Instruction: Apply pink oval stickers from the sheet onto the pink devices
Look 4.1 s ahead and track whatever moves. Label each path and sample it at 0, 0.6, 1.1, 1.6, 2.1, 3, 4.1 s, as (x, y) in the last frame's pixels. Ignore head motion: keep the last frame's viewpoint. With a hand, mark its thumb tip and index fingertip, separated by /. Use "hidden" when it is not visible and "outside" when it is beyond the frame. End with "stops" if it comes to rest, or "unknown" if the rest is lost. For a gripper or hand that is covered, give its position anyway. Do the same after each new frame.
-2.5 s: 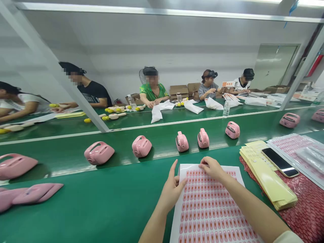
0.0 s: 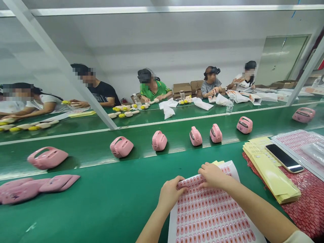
sheet of pink oval stickers: (212, 213) (211, 212) (209, 214) (209, 214) (207, 212) (204, 210) (204, 215)
left hand: (184, 188)/(185, 185) (193, 181)/(197, 182) (194, 182)/(197, 186) (196, 182)/(201, 185) (198, 181)/(202, 183) (204, 179)/(205, 178) (196, 186)/(204, 175)
right hand: (199, 189)/(201, 177) (197, 182)/(201, 181) (201, 181)/(200, 184) (205, 182)/(208, 183) (209, 182)/(214, 182) (217, 180)/(220, 180) (218, 174)/(220, 180)

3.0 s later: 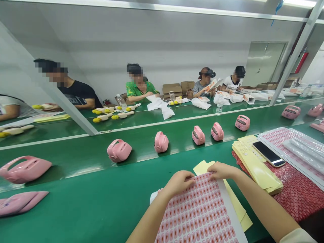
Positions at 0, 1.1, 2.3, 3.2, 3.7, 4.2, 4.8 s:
sheet of pink oval stickers: (196, 212) (197, 217) (200, 196) (203, 199) stops
pink device with handle: (198, 136) (198, 136) (198, 136) (179, 178) (181, 179) (183, 180) (180, 180)
left hand: (195, 180)/(197, 180) (187, 188)/(195, 176) (171, 172)/(163, 180) (163, 190)/(176, 172) (161, 181)/(174, 170) (168, 177)/(179, 170) (171, 179)/(174, 172)
right hand: (209, 180)/(212, 180) (209, 174)/(211, 180) (211, 154)/(217, 155) (193, 164)/(191, 174) (248, 154)/(246, 156) (246, 152)/(245, 155) (230, 152)/(229, 155)

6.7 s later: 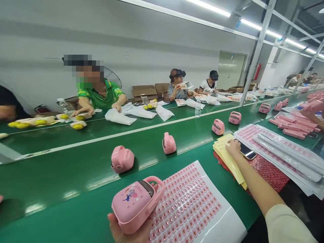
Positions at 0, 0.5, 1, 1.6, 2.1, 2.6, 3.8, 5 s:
pink device with handle: (137, 204) (137, 202) (141, 203) (142, 202) (152, 201) (159, 198) (177, 202) (179, 204)
left hand: (109, 217)/(130, 191) (112, 219)/(132, 190) (123, 214)/(140, 188) (130, 208)/(144, 186) (136, 207)/(151, 186) (155, 201)/(152, 186) (184, 215)/(170, 190) (186, 219)/(171, 192)
right hand: (223, 146)/(222, 143) (195, 164)/(193, 166) (155, 191)/(161, 193) (156, 192)/(156, 194) (172, 169)/(168, 171) (191, 166)/(191, 167) (179, 193)/(180, 195) (180, 208)/(172, 182)

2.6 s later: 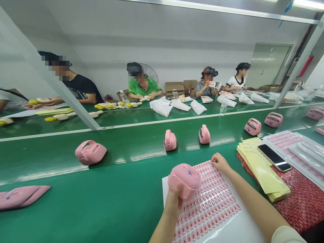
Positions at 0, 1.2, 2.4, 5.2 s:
pink device with handle: (184, 182) (199, 189) (203, 191) (216, 131)
left hand: (180, 184)/(178, 170) (202, 205)/(192, 178) (203, 208)/(193, 180) unknown
right hand: (211, 162)/(211, 163) (201, 183)/(202, 185) (201, 196)/(195, 171) (252, 151)/(253, 153)

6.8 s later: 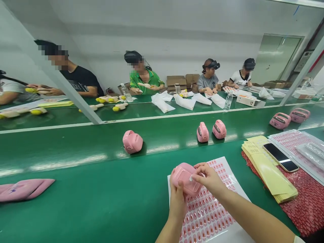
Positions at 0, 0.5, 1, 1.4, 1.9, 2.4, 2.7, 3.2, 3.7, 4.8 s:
pink device with handle: (186, 179) (187, 179) (185, 180) (180, 178) (180, 178) (179, 178) (177, 177) (161, 176) (168, 176) (173, 177)
left hand: (178, 178)/(175, 169) (179, 179)/(175, 169) (173, 176)/(178, 170) (165, 180)/(173, 169) (169, 179)/(175, 171) (168, 180)/(174, 170) (166, 179)/(172, 169) (141, 185)/(154, 166) (151, 181)/(162, 168) (161, 180)/(171, 166)
right hand: (190, 177)/(193, 178) (191, 177)/(194, 179) (212, 170)/(211, 172) (259, 149)/(260, 152) (245, 158)/(253, 146) (254, 163)/(255, 151) (257, 165)/(264, 156) (212, 165)/(207, 161) (217, 162)/(213, 163) (182, 173)/(184, 175)

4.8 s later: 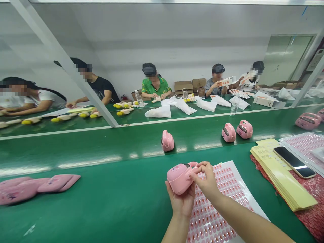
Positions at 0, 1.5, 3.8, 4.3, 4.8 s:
pink device with handle: (182, 178) (207, 186) (213, 132) stops
pink device with handle: (229, 133) (229, 133) (243, 129) (232, 145) (206, 184)
left hand: (171, 180)/(180, 166) (210, 201)/(197, 174) unknown
right hand: (191, 174)/(192, 176) (204, 177)/(205, 179) (238, 125)/(240, 122) unknown

